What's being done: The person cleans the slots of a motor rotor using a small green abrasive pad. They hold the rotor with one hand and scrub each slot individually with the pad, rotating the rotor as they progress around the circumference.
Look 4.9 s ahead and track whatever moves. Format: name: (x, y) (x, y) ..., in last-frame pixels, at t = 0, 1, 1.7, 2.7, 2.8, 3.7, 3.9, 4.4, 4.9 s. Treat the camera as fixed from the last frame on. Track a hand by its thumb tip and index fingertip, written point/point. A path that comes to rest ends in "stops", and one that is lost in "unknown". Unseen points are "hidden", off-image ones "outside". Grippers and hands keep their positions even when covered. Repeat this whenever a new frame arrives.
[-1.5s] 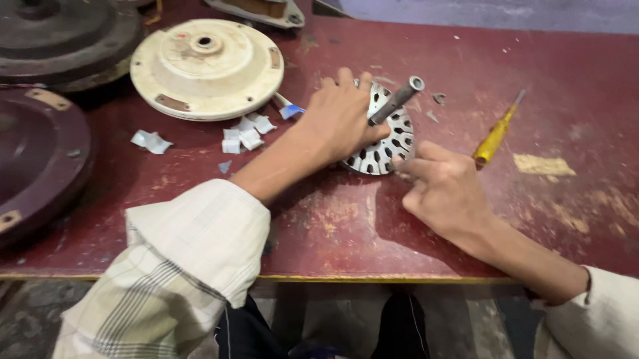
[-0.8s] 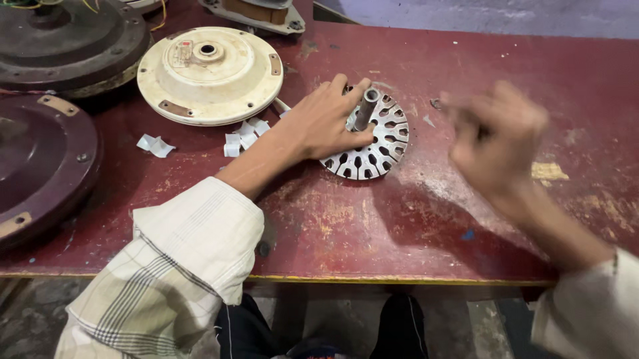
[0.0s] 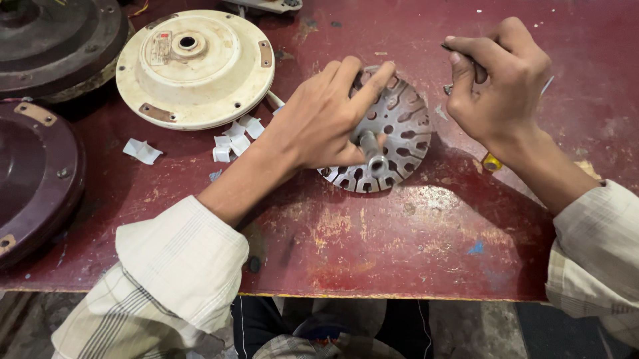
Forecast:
small green abrasive pad: (448, 46) (455, 50) (450, 51) (445, 58) (442, 62) (416, 157) hidden hidden hidden
left hand: (383, 134)/(384, 59) (380, 139)/(347, 70) (317, 37)/(339, 62) (395, 137)/(319, 72) (388, 130)/(324, 87) (379, 138)/(353, 66) (378, 136)/(351, 63) (378, 136)/(352, 59) (390, 133)/(357, 59)
right hand: (458, 52)/(453, 44) (468, 61)/(459, 54) (464, 63)/(457, 56) (453, 67)/(450, 61) (451, 70)/(446, 66) (416, 178)/(387, 164) (416, 194)/(383, 179) (398, 191)/(373, 180) (401, 198)/(373, 189)

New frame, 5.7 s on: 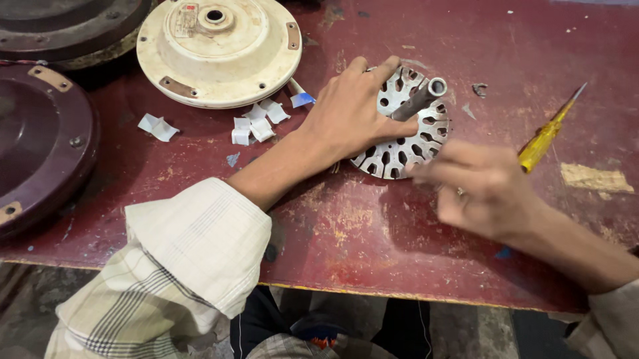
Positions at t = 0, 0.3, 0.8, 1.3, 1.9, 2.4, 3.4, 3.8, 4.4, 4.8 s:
small green abrasive pad: hidden hidden hidden hidden (479, 130) (474, 144) hidden hidden hidden hidden
left hand: (411, 131)/(391, 56) (414, 129)/(393, 54) (414, 133)/(395, 54) (413, 130)/(394, 53) (417, 120)/(368, 73) (411, 124)/(392, 54) (411, 123)/(405, 57) stops
right hand: (447, 176)/(414, 174) (440, 184)/(410, 175) (450, 187)/(420, 176) (449, 186)/(419, 179) (457, 128)/(454, 117) (455, 143)/(445, 131) (466, 145)/(434, 144) (459, 137)/(432, 136) (471, 135)/(446, 136) (446, 156)/(429, 152)

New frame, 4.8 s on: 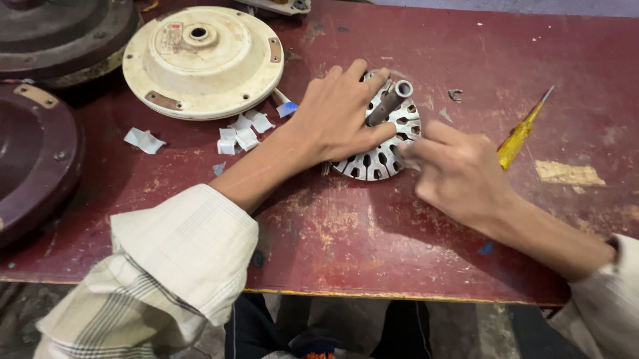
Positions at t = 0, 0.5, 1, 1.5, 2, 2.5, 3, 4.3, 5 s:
left hand: (391, 128)/(383, 70) (396, 127)/(385, 66) (393, 128)/(384, 64) (394, 126)/(387, 68) (392, 125)/(384, 66) (396, 126)/(386, 72) (394, 131)/(380, 70) (395, 127)/(385, 66) (388, 132)/(352, 82)
right hand: (427, 159)/(410, 155) (436, 161)/(412, 156) (430, 165)/(410, 160) (438, 169)/(413, 160) (423, 159)/(411, 157) (429, 151)/(410, 147) (431, 163)/(406, 161) (435, 173)/(412, 172) (436, 156)/(418, 154)

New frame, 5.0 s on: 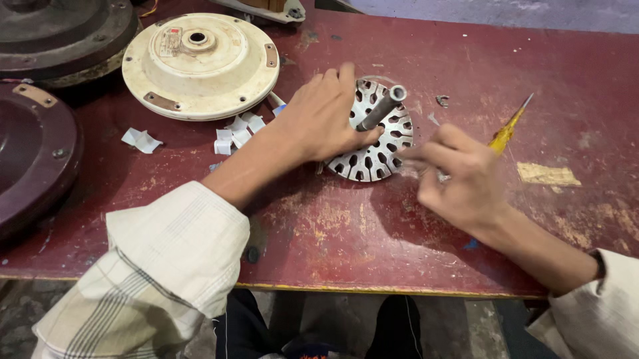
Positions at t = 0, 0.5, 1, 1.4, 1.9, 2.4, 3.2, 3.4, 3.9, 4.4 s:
left hand: (377, 133)/(343, 84) (378, 139)/(376, 80) (379, 139)/(380, 75) (382, 139)/(382, 76) (386, 138)/(381, 74) (382, 138)/(379, 76) (377, 132)/(369, 70) (378, 133)/(369, 70) (378, 134)/(367, 70) (374, 130)/(374, 73)
right hand: (423, 157)/(406, 155) (426, 181)/(398, 172) (409, 183)/(382, 175) (406, 179)/(385, 171) (404, 178)/(387, 171) (411, 178)/(385, 170) (422, 199)/(401, 189) (411, 164)/(391, 158) (414, 181)/(388, 175) (472, 90)/(467, 88)

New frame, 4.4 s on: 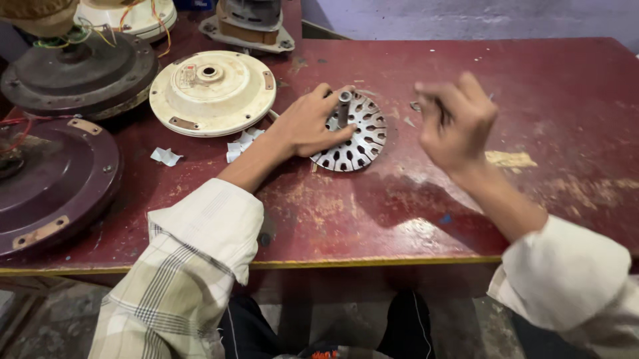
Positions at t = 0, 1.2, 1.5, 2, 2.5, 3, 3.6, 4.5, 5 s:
small green abrasive pad: (440, 113) (431, 9) (422, 83) (441, 102) (418, 130) (411, 134) hidden hidden hidden
left hand: (355, 130)/(351, 84) (359, 128)/(350, 84) (357, 131)/(351, 87) (358, 125)/(341, 80) (362, 134)/(355, 86) (362, 138)/(345, 82) (366, 137)/(349, 86) stops
right hand: (427, 90)/(422, 89) outside (437, 57)/(431, 93) (425, 94)/(435, 101) (404, 126)/(402, 127) (397, 135)/(397, 125) (381, 168)/(374, 158) (400, 173)/(373, 164) (391, 164)/(380, 165)

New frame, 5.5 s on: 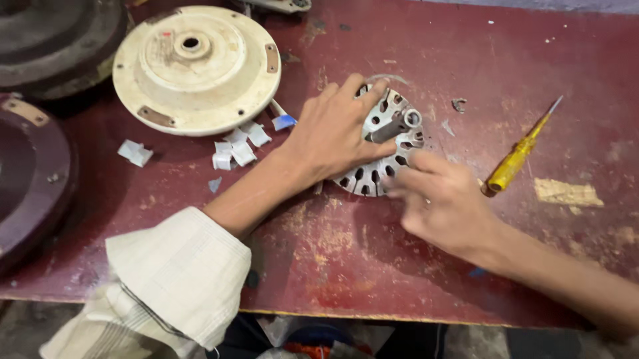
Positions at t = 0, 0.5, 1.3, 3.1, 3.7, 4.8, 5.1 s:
slotted metal motor rotor with shaft: (372, 139) (372, 138) (365, 143) (352, 148) (367, 138) stops
left hand: (392, 148)/(380, 79) (391, 148)/(379, 77) (387, 142)/(368, 75) (409, 174)/(408, 137) (381, 98)/(357, 122) (394, 144)/(368, 83) (393, 146)/(369, 81)
right hand: (410, 189)/(392, 186) (423, 195)/(400, 190) (505, 91)/(504, 106) unknown

